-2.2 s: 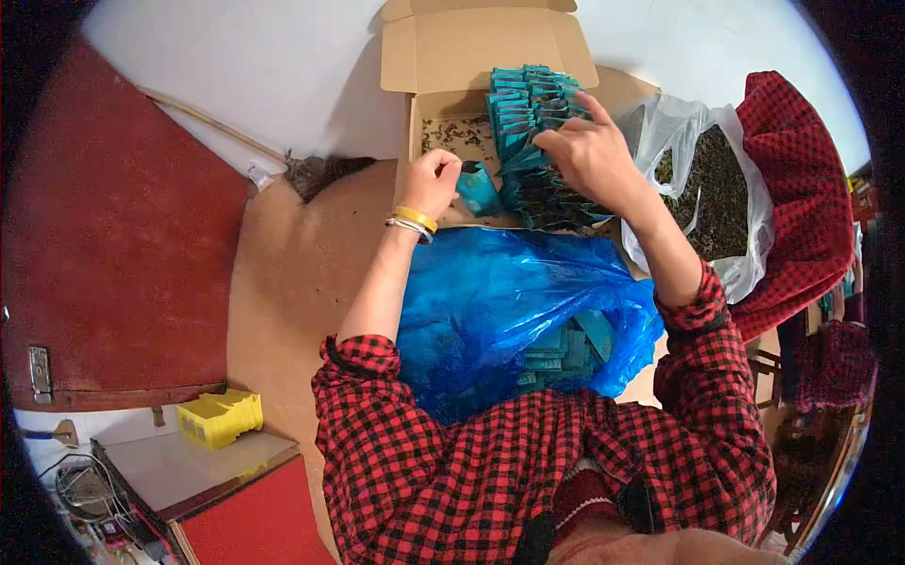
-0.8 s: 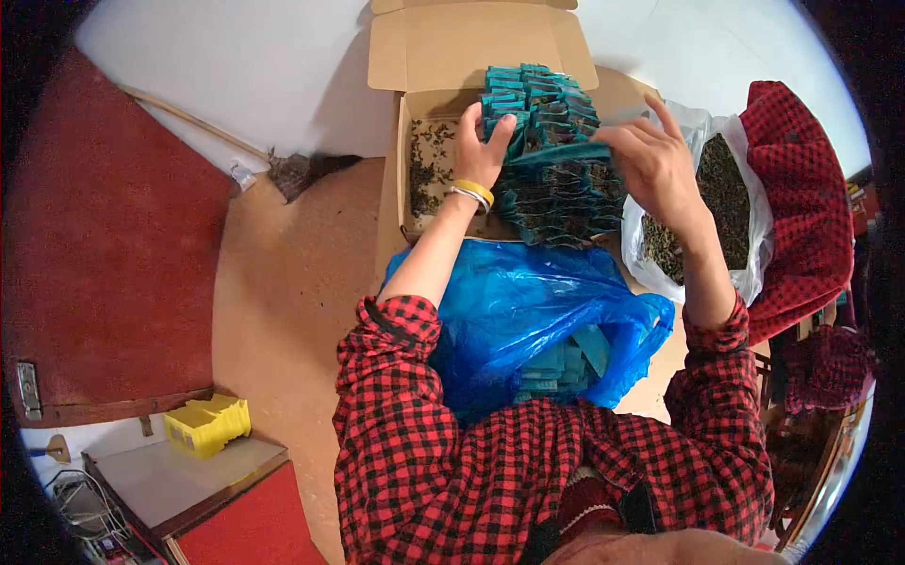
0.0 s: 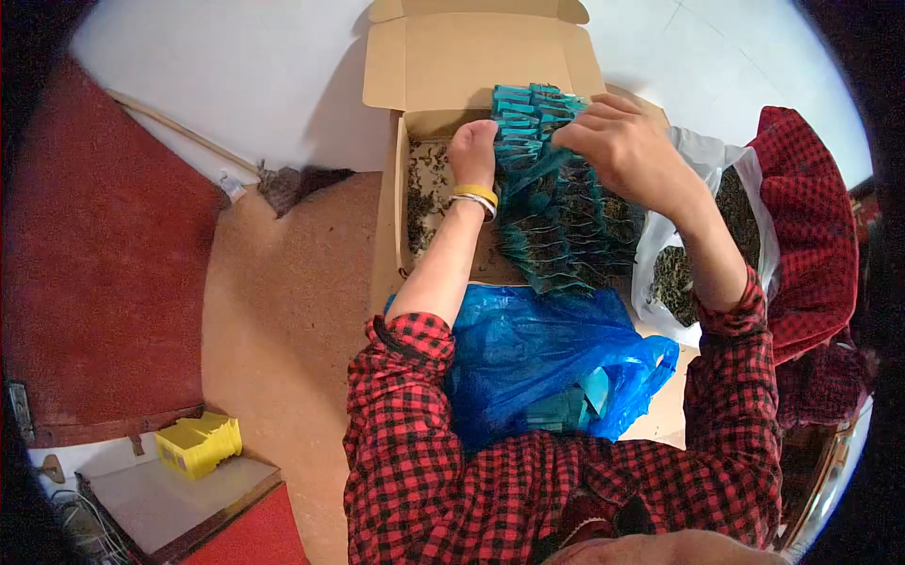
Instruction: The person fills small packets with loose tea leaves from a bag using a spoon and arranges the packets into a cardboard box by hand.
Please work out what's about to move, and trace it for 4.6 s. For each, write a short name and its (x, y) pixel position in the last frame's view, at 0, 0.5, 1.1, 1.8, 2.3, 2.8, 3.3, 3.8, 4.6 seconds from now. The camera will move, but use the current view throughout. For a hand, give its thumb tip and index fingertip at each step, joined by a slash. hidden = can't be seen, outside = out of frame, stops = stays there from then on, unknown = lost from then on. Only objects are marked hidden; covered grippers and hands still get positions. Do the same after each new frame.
teal tea packet: (534, 169) (517, 181) (519, 195) (507, 201) (488, 186) (539, 161) (548, 197) (526, 211) hidden
left hand: (491, 122)/(493, 122) (449, 121)/(482, 128) (448, 125)/(485, 133) (443, 127)/(488, 131) (415, 126)/(459, 129) (449, 122)/(484, 134) (470, 120)/(498, 134) (471, 119)/(502, 131) (493, 113)/(505, 122)
right hand: (589, 148)/(569, 137) (554, 168)/(544, 159) (545, 194)/(548, 182) (503, 180)/(523, 161) (486, 196)/(482, 175) (592, 139)/(581, 119) (599, 188)/(591, 177) (565, 207)/(550, 196) (633, 272)/(629, 257)

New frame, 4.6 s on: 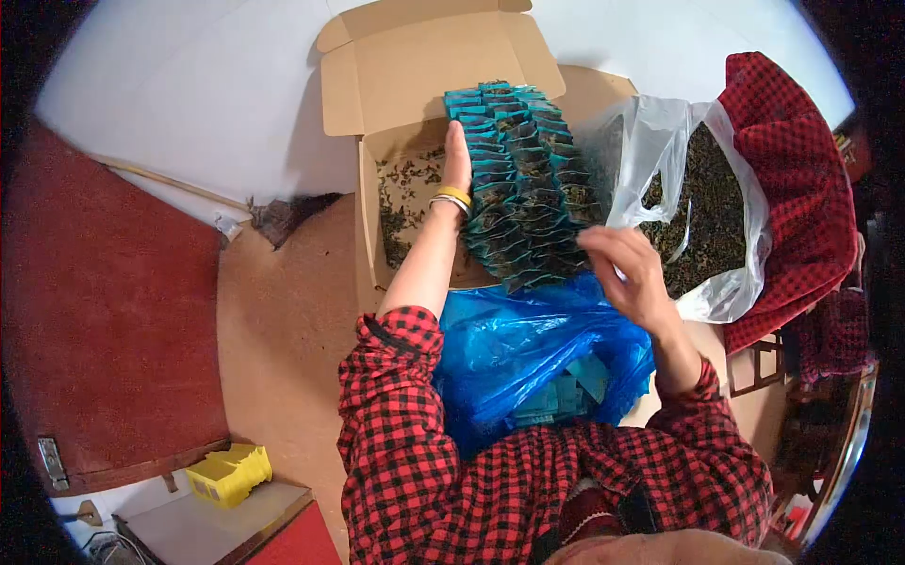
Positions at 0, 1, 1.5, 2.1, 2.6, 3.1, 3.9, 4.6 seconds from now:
left hand: (443, 121)/(462, 125) (452, 170)/(463, 171) (444, 157)/(443, 158) (454, 159)/(455, 162) (474, 193)/(474, 192) (496, 204)/(472, 191) (458, 185)/(479, 181) (424, 140)/(426, 152)
right hand: (597, 255)/(587, 241) (608, 320)/(603, 308) (555, 310)/(545, 295) (552, 299)/(554, 278) (534, 298)/(540, 284) (573, 277)/(582, 272) (551, 304)/(560, 300) (559, 320)/(561, 312)

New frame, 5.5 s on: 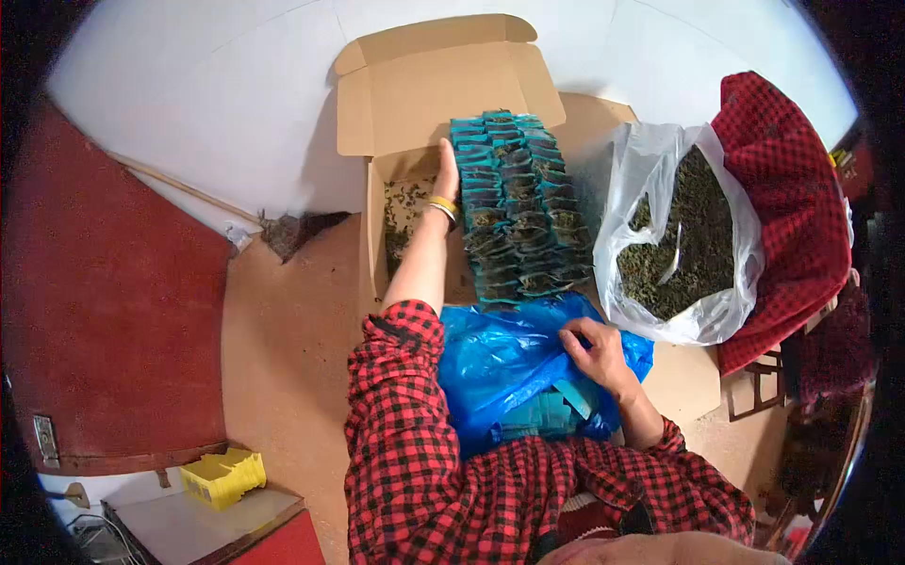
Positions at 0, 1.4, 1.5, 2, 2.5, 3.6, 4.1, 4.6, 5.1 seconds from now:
left hand: (441, 130)/(462, 141) (388, 266)/(380, 251) (388, 269)/(380, 252) (384, 271)/(377, 256) (387, 268)/(380, 255) (382, 250)/(384, 252) (383, 251)/(383, 257) (383, 250)/(382, 251) (383, 250)/(384, 250)
right hand: (564, 335)/(567, 331) (420, 189)/(442, 169) (419, 183)/(444, 167) (427, 165)/(444, 145) (405, 183)/(428, 166) (390, 198)/(387, 188) (391, 202)/(388, 190) (390, 238)/(389, 225) (401, 282)/(401, 238)

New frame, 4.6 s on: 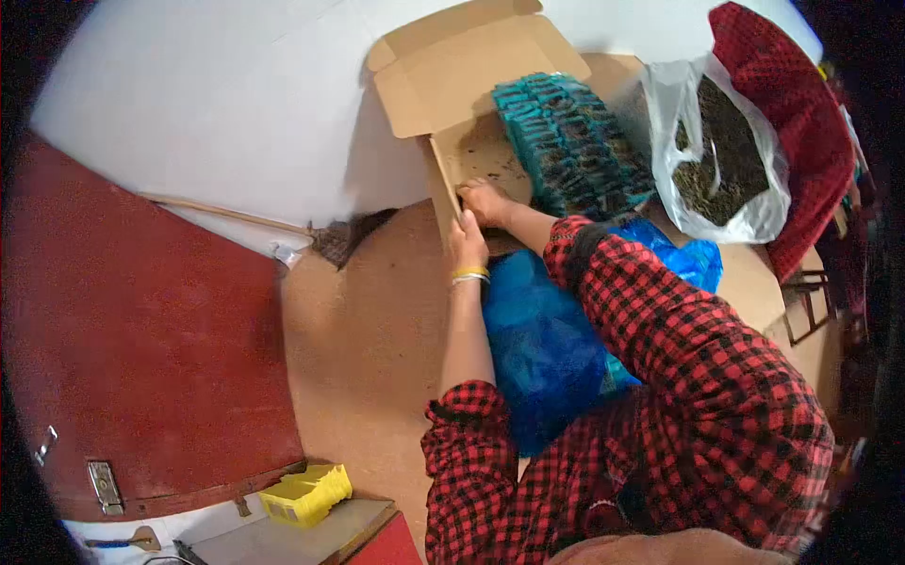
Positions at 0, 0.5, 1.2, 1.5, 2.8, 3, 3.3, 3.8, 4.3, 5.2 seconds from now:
teal tea packet: hidden hidden hidden hidden hidden hidden hidden (743, 304) (737, 327) (722, 346)
blue plastic bag of packets: (563, 336) (563, 336) (563, 336) (563, 336) (646, 320) (655, 322) (694, 316) (751, 288) stops
left hand: (467, 207)/(460, 214) (467, 207)/(463, 213) (466, 209)/(461, 213) (464, 209)/(461, 214) (618, 238)/(610, 229) (638, 237)/(634, 227) (666, 232)/(662, 222) (733, 328)/(745, 265) (746, 348)/(723, 319) (725, 366)/(719, 331)
right hand: (462, 204)/(458, 194) (485, 239)/(476, 199) (462, 193)/(464, 185) (454, 159)/(458, 170) (688, 334)/(680, 316) (685, 315)/(679, 297) (728, 291)/(724, 272) (751, 294)/(740, 283) (759, 325)/(757, 313) (745, 363)/(735, 366)

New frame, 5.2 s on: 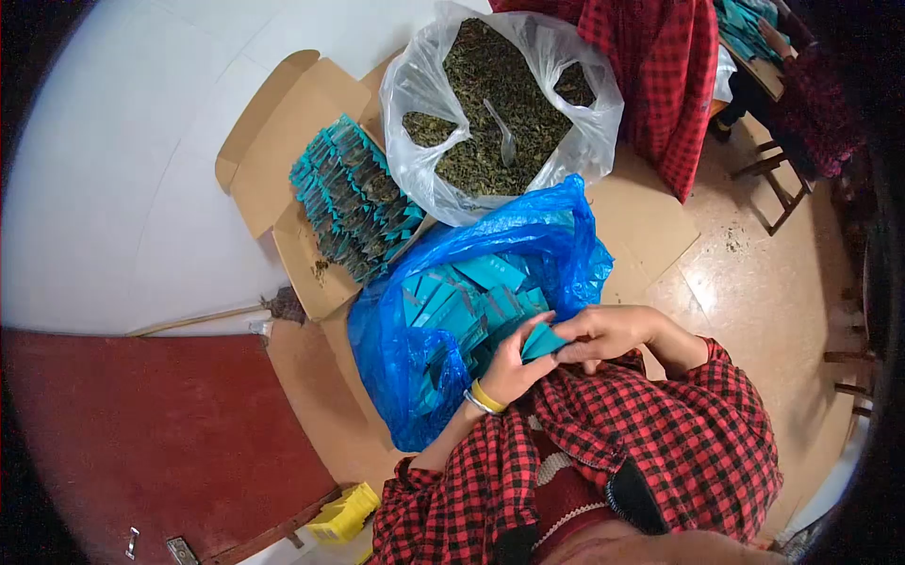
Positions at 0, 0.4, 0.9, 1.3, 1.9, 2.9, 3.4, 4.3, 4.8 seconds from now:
teal tea packet: (542, 342) (542, 339) (468, 148) (478, 182) (485, 183) (475, 145) (486, 149) (464, 165) (452, 163)
clear plastic spoon: (503, 136) (503, 136) (503, 136) (505, 135) (507, 134) (515, 102) (493, 128) (507, 116) (509, 128)
left hand: (559, 360)/(552, 318) (562, 361)/(554, 315) (509, 155)/(483, 137) (498, 184)/(489, 184) (505, 186)/(496, 183) (490, 136)/(475, 134) (516, 153)/(471, 127) (490, 164)/(450, 153) (477, 159)/(446, 151)
right hand: (565, 362)/(564, 362) (560, 349)/(557, 345) (528, 246)/(526, 241) (486, 126)/(498, 121) (519, 128)/(518, 121) (553, 82)/(537, 91) (507, 135)/(503, 124) (524, 109)/(525, 113) (538, 114)/(533, 121)

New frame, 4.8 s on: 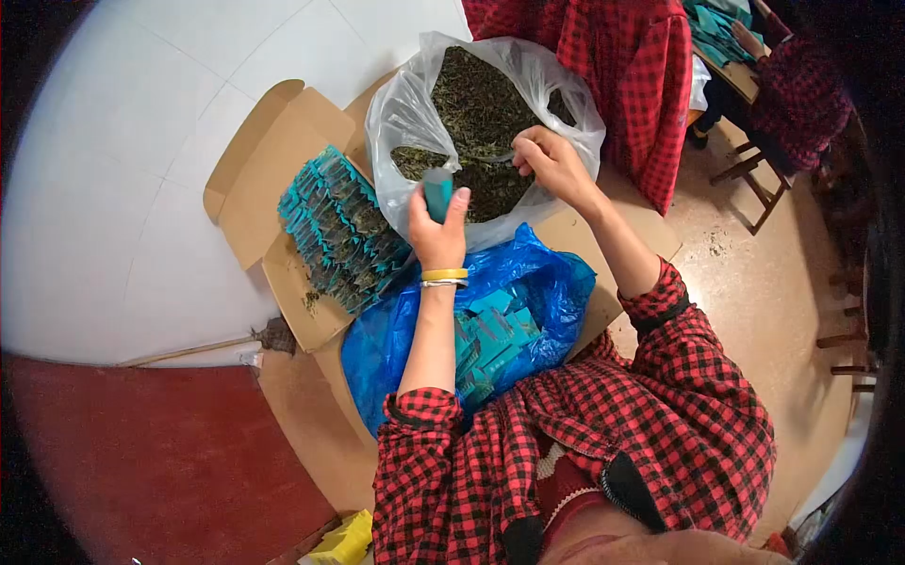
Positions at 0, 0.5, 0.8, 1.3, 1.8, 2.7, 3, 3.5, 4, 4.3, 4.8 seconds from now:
teal tea packet: (438, 194) (467, 189) (446, 192) (442, 195) (434, 197) (422, 200) stops
clear plastic spoon: (492, 157) (475, 171) (490, 179) (510, 179) (510, 179) hidden hidden hidden hidden hidden hidden
left hand: (462, 189)/(431, 182) (495, 196)/(448, 168) (466, 191)/(426, 175) (466, 189)/(431, 179) (458, 189)/(423, 182) (446, 191)/(419, 186) (447, 190)/(419, 185) (450, 191)/(424, 186) (445, 193)/(419, 187) stops
right hand: (519, 141)/(514, 148) (499, 183)/(489, 174) (506, 181)/(497, 168) (553, 259)/(515, 247) (498, 151)/(482, 177) (498, 164)/(496, 150) (494, 188)/(490, 173) (481, 215)/(478, 197) (491, 207)/(486, 192) (487, 216)/(481, 200) (479, 233)/(477, 216)

